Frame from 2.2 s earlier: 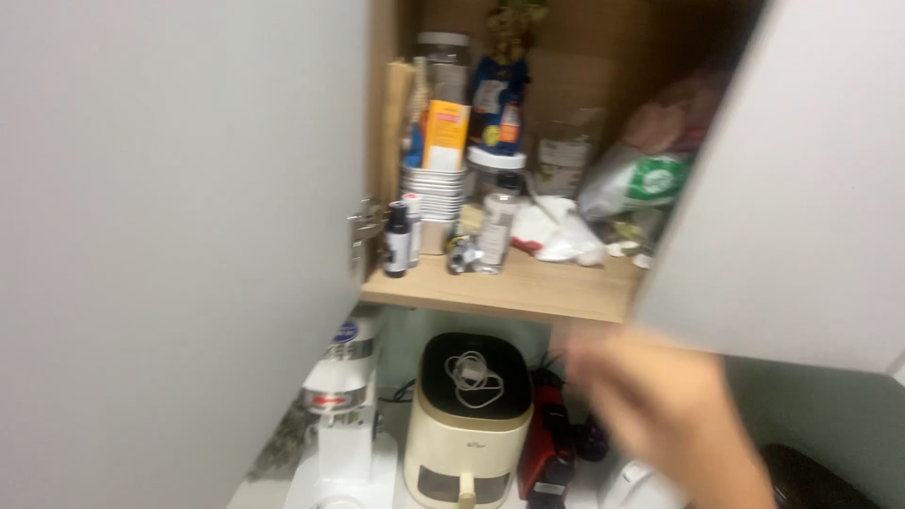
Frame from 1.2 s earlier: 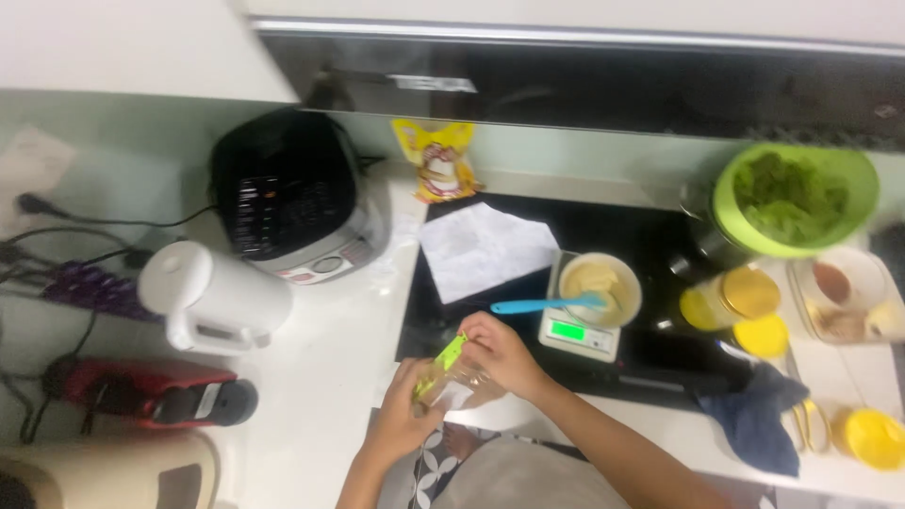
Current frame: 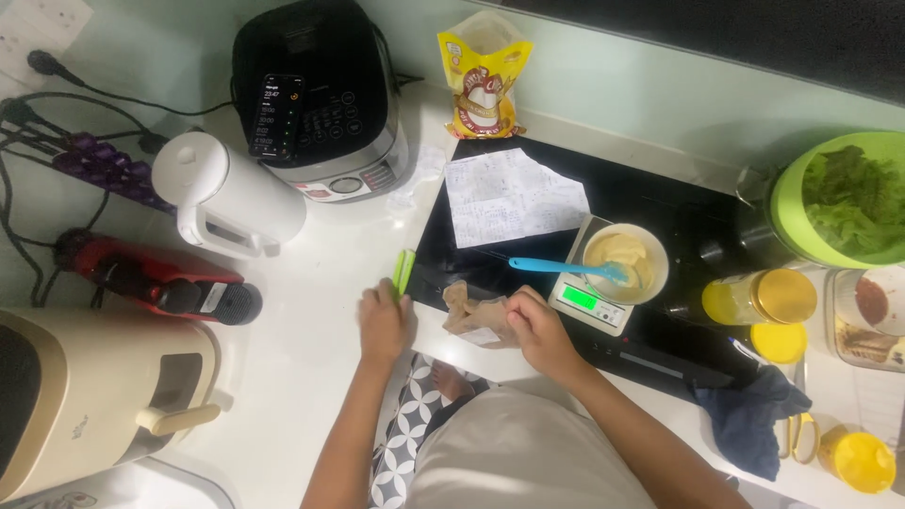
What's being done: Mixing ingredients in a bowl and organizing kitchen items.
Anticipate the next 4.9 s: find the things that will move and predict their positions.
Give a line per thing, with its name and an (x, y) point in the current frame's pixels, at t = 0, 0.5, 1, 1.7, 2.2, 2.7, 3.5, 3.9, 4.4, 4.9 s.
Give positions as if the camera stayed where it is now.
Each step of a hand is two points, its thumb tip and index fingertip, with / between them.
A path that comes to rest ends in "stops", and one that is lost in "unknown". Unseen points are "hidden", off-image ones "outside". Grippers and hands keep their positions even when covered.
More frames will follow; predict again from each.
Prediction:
clear plastic bag of brown powder: (481, 318) (518, 311) (581, 237) (585, 216) (582, 219) (582, 217) (579, 219) stops
left hand: (405, 297)/(388, 283) (487, 268)/(563, 304) (533, 225)/(554, 211) (572, 206)/(535, 174) (577, 220)/(539, 172) (569, 222)/(536, 174) (571, 228)/(536, 179) (573, 230)/(539, 180) (557, 225)/(519, 182) (515, 216)/(533, 220)
right hand: (509, 316)/(513, 318) (569, 262)/(562, 271) (677, 191)/(652, 169) (634, 236)/(640, 210) (625, 235)/(624, 218) (625, 232)/(626, 216) (624, 233)/(625, 217) (627, 233)/(627, 218) (628, 228)/(628, 215) (672, 124)/(631, 146)

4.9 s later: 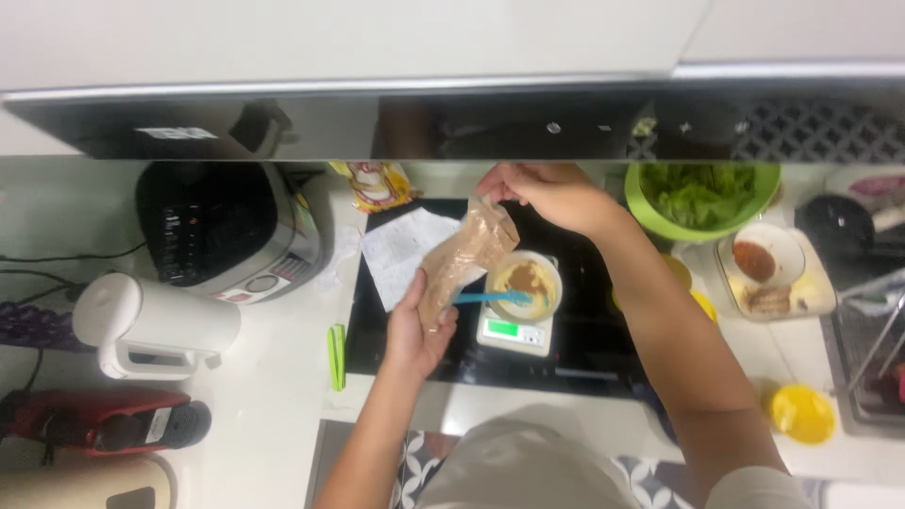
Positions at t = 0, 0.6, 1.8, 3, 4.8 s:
clear plastic bag of brown powder: (461, 260) (350, 287) (373, 328) (285, 422) hidden
green bag clip: (337, 356) (337, 356) (333, 353) (258, 385) hidden
left hand: (415, 271)/(436, 269) (364, 313)/(394, 309) (322, 352)/(327, 357) (265, 426)/(244, 388) unknown
right hand: (505, 166)/(485, 189) (375, 296)/(344, 208) (371, 310)/(369, 302) (265, 379)/(241, 370) outside/(70, 484)

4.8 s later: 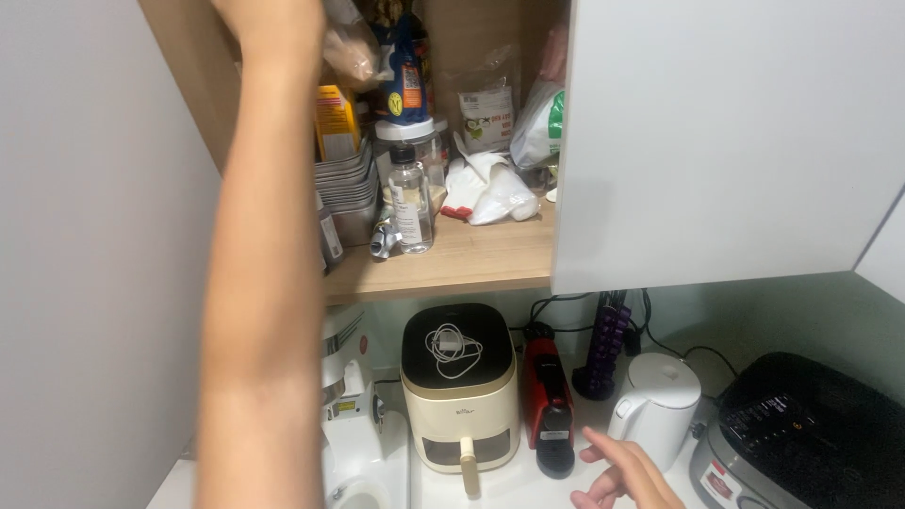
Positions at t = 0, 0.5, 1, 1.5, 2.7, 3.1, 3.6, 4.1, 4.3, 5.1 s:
right hand: (573, 484)/(585, 419) outside outside outside outside outside outside outside outside outside

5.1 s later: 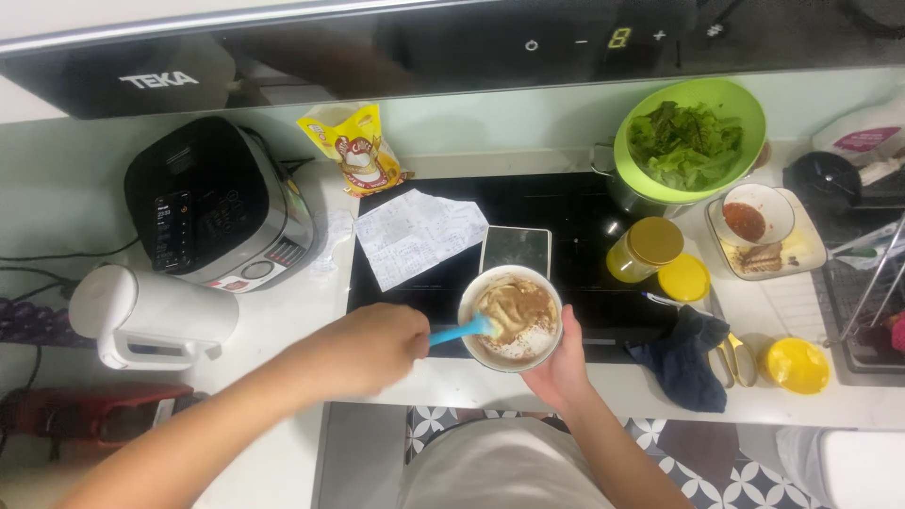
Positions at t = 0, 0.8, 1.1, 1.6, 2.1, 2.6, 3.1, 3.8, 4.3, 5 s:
white bowl of creamy mixture: (511, 318) (496, 309) (503, 307) (502, 304) (497, 304) (495, 295) (468, 289) (449, 310) (478, 310) (477, 321)
blue spatula: (447, 335) (459, 324) (456, 338) (450, 314) (451, 309) (457, 298) (444, 312) (409, 312) (424, 344) (393, 289)
left hand: (420, 354)/(421, 369) (440, 384)/(431, 365) (443, 401)/(436, 385) (440, 390)/(430, 366) (438, 370)/(431, 356) (438, 346)/(432, 336) (405, 355)/(401, 347) (376, 353)/(375, 342) (403, 388)/(403, 371) (395, 318)/(388, 304)
right hand: (567, 306)/(518, 293) (555, 303)/(508, 290) (558, 306)/(513, 287) (553, 322)/(513, 290) (545, 326)/(512, 289) (545, 313)/(505, 284) (510, 309)/(474, 284) (492, 336)/(470, 301) (522, 329)/(499, 291) (525, 318)/(489, 295)

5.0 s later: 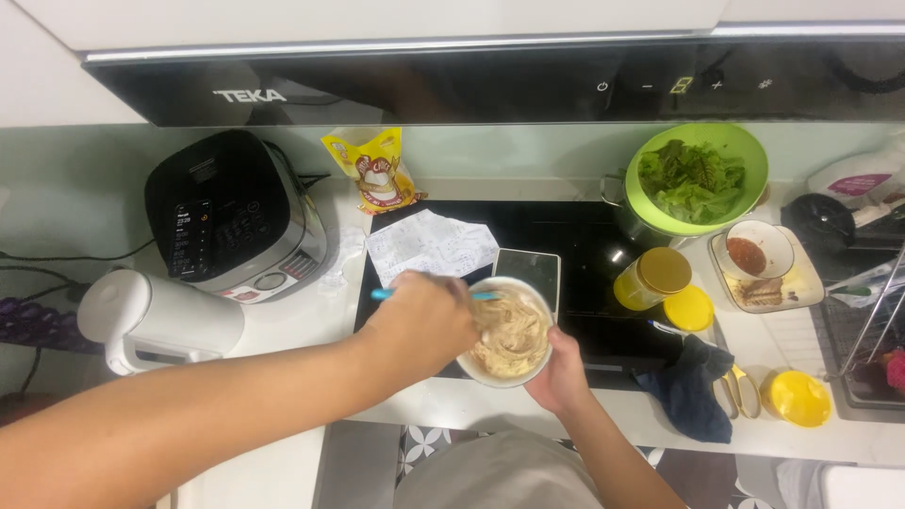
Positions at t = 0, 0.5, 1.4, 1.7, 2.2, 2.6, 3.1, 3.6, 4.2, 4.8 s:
white bowl of creamy mixture: (503, 331) (512, 323) (520, 317) (527, 318) (525, 324) (515, 331) (513, 330) (516, 324) (515, 317) (520, 318)
blue spatula: (436, 296) (453, 323) (476, 335) (480, 327) (485, 343) (455, 309) (453, 328) (485, 352) (488, 328) (481, 326)
left hand: (437, 324)/(430, 309) (472, 341)/(448, 349) (460, 402)/(460, 379) (463, 411)/(461, 376) (465, 384)/(478, 343) (444, 334)/(445, 327) (476, 346)/(465, 339) (446, 384)/(449, 370) (467, 410)/(464, 400) (463, 418)/(465, 366)
right hand: (553, 329)/(514, 306) (563, 317)/(528, 297) (569, 321)/(530, 297) (578, 325)/(538, 296) (579, 320)/(536, 303) (563, 327)/(533, 292) (563, 320)/(532, 297) (567, 302)/(519, 301) stops

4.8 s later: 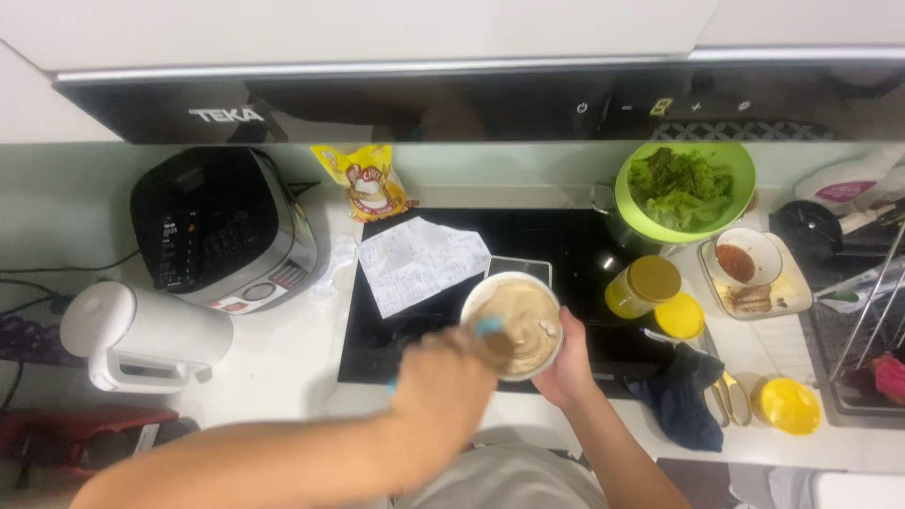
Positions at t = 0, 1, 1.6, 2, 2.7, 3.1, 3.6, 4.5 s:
white bowl of creamy mixture: (512, 325) (503, 348) (510, 333) (509, 339) (516, 326) (506, 314) (514, 317) (514, 315)
blue spatula: (472, 335) (456, 300) (454, 333) (491, 315) (477, 321) (479, 322) (470, 334) (473, 307)
left hand: (453, 428)/(456, 375) (463, 335)/(463, 310) (469, 351)/(469, 349) (467, 332)/(472, 310) (434, 364)/(448, 349) (451, 393)/(450, 379) (445, 394)/(449, 370) (461, 364)/(455, 358)
right hand: (565, 308)/(513, 305) (546, 320)/(510, 303) (561, 314)/(524, 303) (556, 322)/(516, 316) (573, 328)/(529, 305) (537, 351)/(540, 286) (532, 358)/(542, 283) (540, 357)/(542, 288)

